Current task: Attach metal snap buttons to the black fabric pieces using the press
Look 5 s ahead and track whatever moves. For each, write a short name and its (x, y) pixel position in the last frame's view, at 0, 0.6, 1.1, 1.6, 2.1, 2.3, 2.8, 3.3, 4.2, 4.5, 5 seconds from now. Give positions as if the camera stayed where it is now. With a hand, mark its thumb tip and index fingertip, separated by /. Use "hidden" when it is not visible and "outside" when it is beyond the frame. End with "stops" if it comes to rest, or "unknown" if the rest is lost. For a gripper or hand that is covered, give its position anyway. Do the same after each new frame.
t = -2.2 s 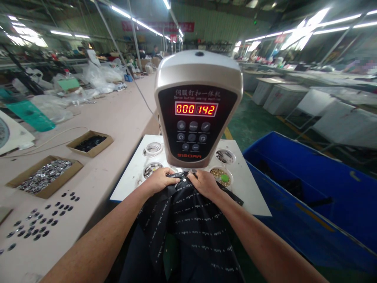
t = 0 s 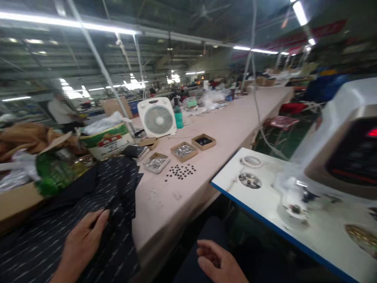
black printed fabric piece: (94, 216) (171, 238) (184, 249) (173, 239) (183, 233) (193, 233) (214, 257) (223, 272) (218, 280) (216, 277) (218, 275)
left hand: (113, 211)/(113, 213) (172, 224)/(175, 205) (202, 214)/(206, 200) (192, 188)/(191, 188) (168, 185)/(167, 181) (169, 200)/(169, 187) (195, 197)/(189, 166) (212, 219)/(217, 223) (202, 237)/(208, 231) (200, 239)/(206, 231) (202, 230)/(206, 227)
right hand: (198, 258)/(194, 245) (197, 230)/(193, 217) (216, 220)/(208, 209) (220, 233)/(230, 206) (221, 206)/(215, 200) (227, 197)/(224, 196) (221, 215)/(220, 211) (233, 229)/(230, 228) (212, 233)/(213, 234) (210, 228)/(213, 229) (210, 236)/(210, 232)

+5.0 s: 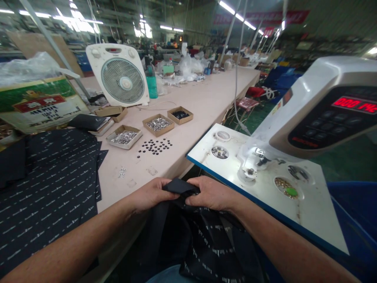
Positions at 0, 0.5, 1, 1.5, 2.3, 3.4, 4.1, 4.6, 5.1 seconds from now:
black printed fabric piece: (194, 232) (194, 230) (187, 218) (199, 207) (202, 212) (214, 278) outside outside outside
dark metal snap button: hidden hidden hidden (169, 147) (167, 146) (213, 253) (214, 258) (211, 254) hidden
left hand: (181, 199)/(184, 195) (179, 196)/(183, 193) (178, 198)/(180, 196) (185, 219)/(184, 215) (192, 220)/(190, 218) (199, 261)/(205, 259) (201, 268)/(207, 264) (197, 264)/(204, 262) (187, 256)/(199, 261)
right hand: (188, 202)/(187, 199) (187, 202)/(184, 199) (186, 199)/(186, 196) (170, 152)/(169, 152) (169, 148)/(167, 149) (214, 260)/(212, 240) (215, 263)/(212, 240) (217, 264)/(207, 245) outside/(205, 238)

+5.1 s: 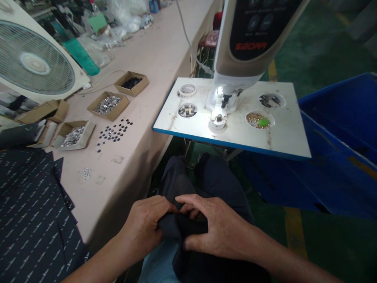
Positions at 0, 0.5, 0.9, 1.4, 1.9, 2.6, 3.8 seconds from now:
black printed fabric piece: (188, 240) (198, 232) (198, 230) (199, 228) (182, 212) (172, 219) (167, 181)
left hand: (166, 218)/(176, 218) (174, 220)/(175, 222) (180, 215)/(174, 219) (181, 222)/(173, 219) (183, 211)/(175, 212) (181, 212)/(183, 208) (170, 195)/(174, 192)
right hand: (185, 245)/(175, 199) (193, 212)/(178, 197) (193, 208)/(182, 193) (190, 215)/(182, 196) (184, 209)/(177, 184) (180, 197)/(173, 193) unknown

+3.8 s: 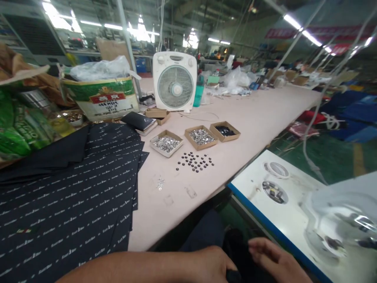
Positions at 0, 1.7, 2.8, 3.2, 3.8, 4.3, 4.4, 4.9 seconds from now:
black printed fabric piece: (236, 274) hidden hidden hidden outside outside outside outside
small round metal snap cap: hidden (212, 187) (353, 255) (363, 259) (365, 262) stops

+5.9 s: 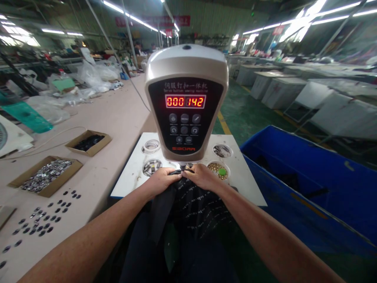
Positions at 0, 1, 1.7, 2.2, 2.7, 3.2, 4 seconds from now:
black printed fabric piece: (188, 204) (191, 207) (191, 207) (191, 206) (191, 208) (190, 210) outside
dark metal snap button: hidden hidden hidden hidden (183, 175) (176, 196) (155, 265)
left hand: (183, 176)/(183, 179) (182, 176)/(178, 179) (177, 174)/(173, 174) (177, 174)/(173, 174) (178, 175)/(174, 174) (178, 177)/(176, 175) (147, 273)/(152, 269)
right hand: (183, 172)/(188, 179) (186, 168)/(186, 171) (187, 168)/(186, 169) (188, 167)/(186, 168) (188, 167)/(186, 168) (190, 168)/(188, 168) (157, 235)/(151, 234)

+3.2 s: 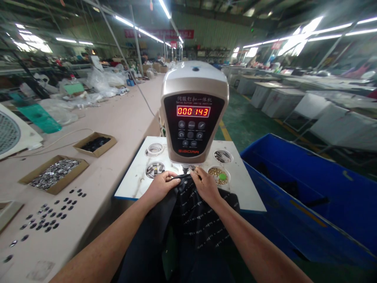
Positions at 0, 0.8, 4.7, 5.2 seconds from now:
black printed fabric piece: (191, 212) outside hidden hidden
dark metal snap button: (178, 197) (158, 261) hidden hidden
left hand: (181, 179)/(178, 177) (150, 269)/(154, 266) unknown
right hand: (192, 171)/(189, 171) (160, 233)/(154, 233) unknown

